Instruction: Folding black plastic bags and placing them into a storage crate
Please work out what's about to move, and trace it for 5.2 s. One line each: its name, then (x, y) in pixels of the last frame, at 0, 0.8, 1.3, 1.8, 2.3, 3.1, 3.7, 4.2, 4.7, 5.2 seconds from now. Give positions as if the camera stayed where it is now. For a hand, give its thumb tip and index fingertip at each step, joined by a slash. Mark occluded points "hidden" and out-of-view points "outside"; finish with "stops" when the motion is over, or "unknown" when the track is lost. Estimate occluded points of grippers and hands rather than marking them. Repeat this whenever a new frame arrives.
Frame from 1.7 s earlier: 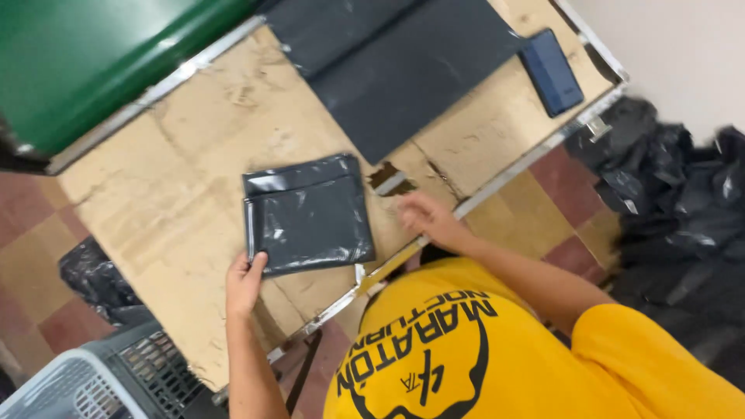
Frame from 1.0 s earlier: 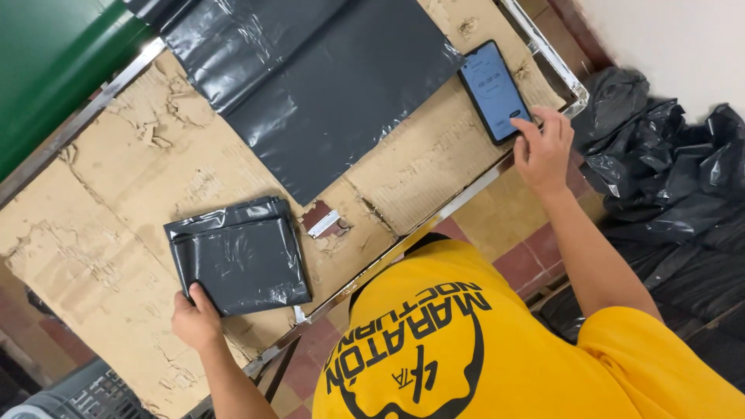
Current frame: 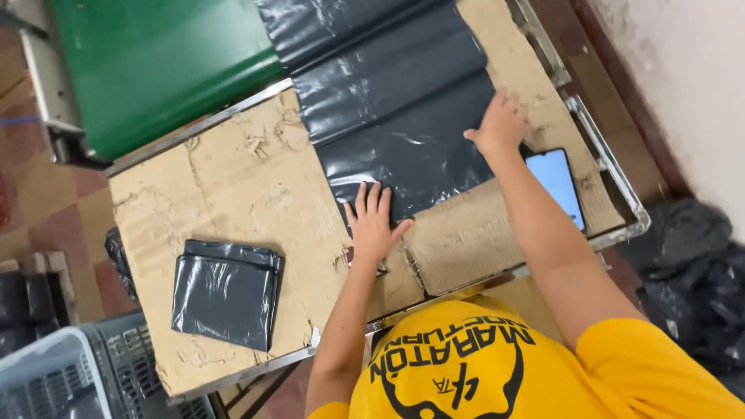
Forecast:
black plastic bag: (390, 99) (345, 73) (376, 183) (388, 140) (390, 141) (395, 144) (406, 182) (405, 168) (435, 194) (444, 194)
left hand: (411, 222)/(389, 189) (313, 250)/(303, 242) (240, 375)/(244, 359) (270, 119)/(267, 125) (289, 110)/(270, 104) (282, 132)/(333, 131) (313, 196)/(301, 188) (363, 256)/(351, 233) (376, 167)/(395, 200) (378, 192)/(371, 195)
right hand: (463, 131)/(502, 91) (476, 112)/(466, 102) (576, 177)/(585, 182) (408, 43)/(425, 42) (396, 45)/(411, 16) (432, 80)/(441, 66) (501, 168)/(487, 169) (403, 237)/(383, 209) (463, 235)/(454, 223) (467, 235)/(471, 228)

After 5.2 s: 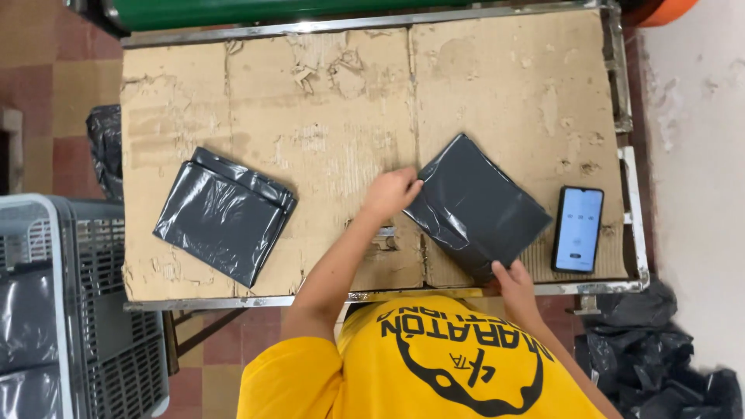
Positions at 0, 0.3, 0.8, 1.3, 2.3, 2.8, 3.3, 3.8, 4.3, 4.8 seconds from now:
black plastic bag: (477, 207) (477, 223) (247, 222) (243, 217) (52, 401) stops
black plastic bag: hidden hidden hidden hidden (270, 35) (270, 35) (263, 29) (300, 126) (248, 257) (306, 151)
left hand: (425, 184)/(414, 183) (423, 194)/(422, 187) (156, 213)/(148, 218) (171, 213)/(155, 203) outside (268, 196)/(269, 185) (289, 171)/(299, 166) (190, 228)/(214, 213) outside/(85, 411) (181, 105)/(168, 96)
right hand: (497, 258)/(499, 252) (522, 235)/(546, 209) (259, 214)/(261, 199) (224, 211)/(220, 179) (105, 290)/(95, 281) (326, 103)/(341, 82) (295, 97)/(306, 92) (354, 201)/(361, 194) (362, 355)/(366, 359) (354, 88)/(362, 75)

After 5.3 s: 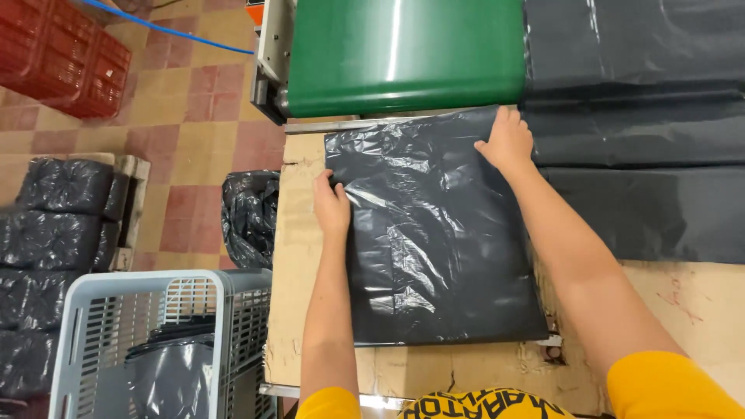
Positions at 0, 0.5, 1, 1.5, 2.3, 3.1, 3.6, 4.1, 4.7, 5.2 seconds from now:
black plastic bag: (433, 230) (431, 229) (427, 293) (427, 295) (397, 311) (400, 321) stops
black plastic bag: (640, 128) (640, 128) (640, 128) (640, 128) (640, 128) (643, 170) (632, 276) (636, 341) (577, 224) (585, 228)
left hand: (340, 186)/(330, 171) (375, 193)/(399, 194) (338, 268)/(329, 253) (360, 362)/(358, 360) (358, 290)/(347, 275) (550, 226)/(543, 237) (533, 365)/(518, 361) (539, 371)/(548, 367) (523, 195)/(521, 170) (635, 241)/(623, 223)
right hand: (478, 145)/(503, 111) (492, 179)/(505, 157) (514, 338)/(512, 334) (388, 387)/(378, 352) (590, 331)/(590, 319) outside outside unknown

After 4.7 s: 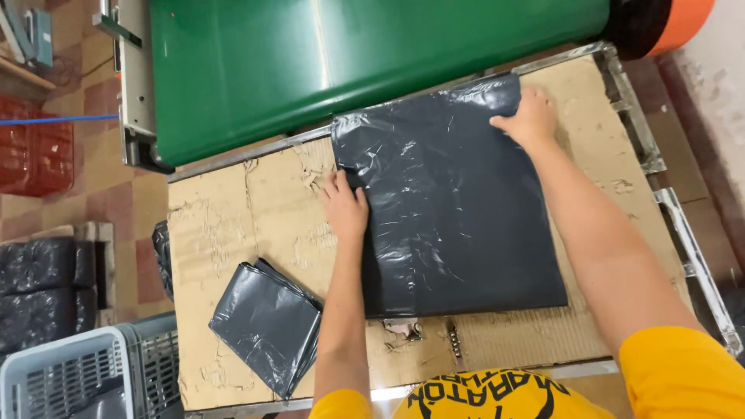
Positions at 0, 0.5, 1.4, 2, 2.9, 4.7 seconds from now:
black plastic bag: (448, 200) (454, 203) (455, 264) (496, 295) (495, 327) (340, 252)
left hand: (363, 191)/(349, 171) (450, 207)/(443, 193) (401, 325)/(387, 294) (466, 274)/(467, 288) (440, 321)/(437, 311) (185, 130)/(179, 119)
right hand: (495, 121)/(522, 101) (488, 116)/(526, 95) (548, 335)/(537, 299) (501, 366)/(495, 353) (526, 336)/(540, 282) (364, 257)/(367, 244)

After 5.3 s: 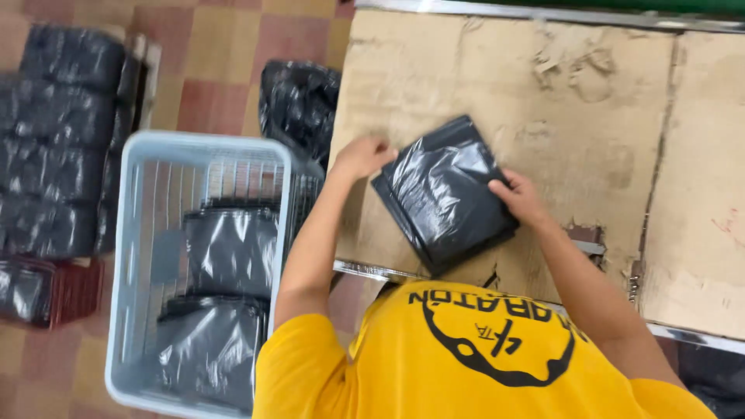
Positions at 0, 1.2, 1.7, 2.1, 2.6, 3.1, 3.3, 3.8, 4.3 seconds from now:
black plastic bag: (446, 192) (243, 280) (257, 252) (234, 251) stops
black plastic bag: (504, 27) (504, 27) (504, 27) (504, 27) (491, 24) (517, 44) (531, 108) (503, 240) (503, 240)
left hand: (397, 151)/(388, 148) (166, 290)/(134, 283) (219, 242)/(191, 238) (483, 214)/(485, 203) (527, 170)/(542, 168) (494, 167)/(533, 168) (457, 181)/(484, 173) (464, 373)/(494, 359) outside/(512, 399)
right hand: (489, 182)/(490, 178) (279, 271)/(273, 244) (448, 187)/(449, 177) (616, 81)/(653, 67) (603, 87)/(619, 84) (563, 138)/(572, 131) (636, 164)/(652, 157) (649, 341)/(604, 309) outside/(611, 411)

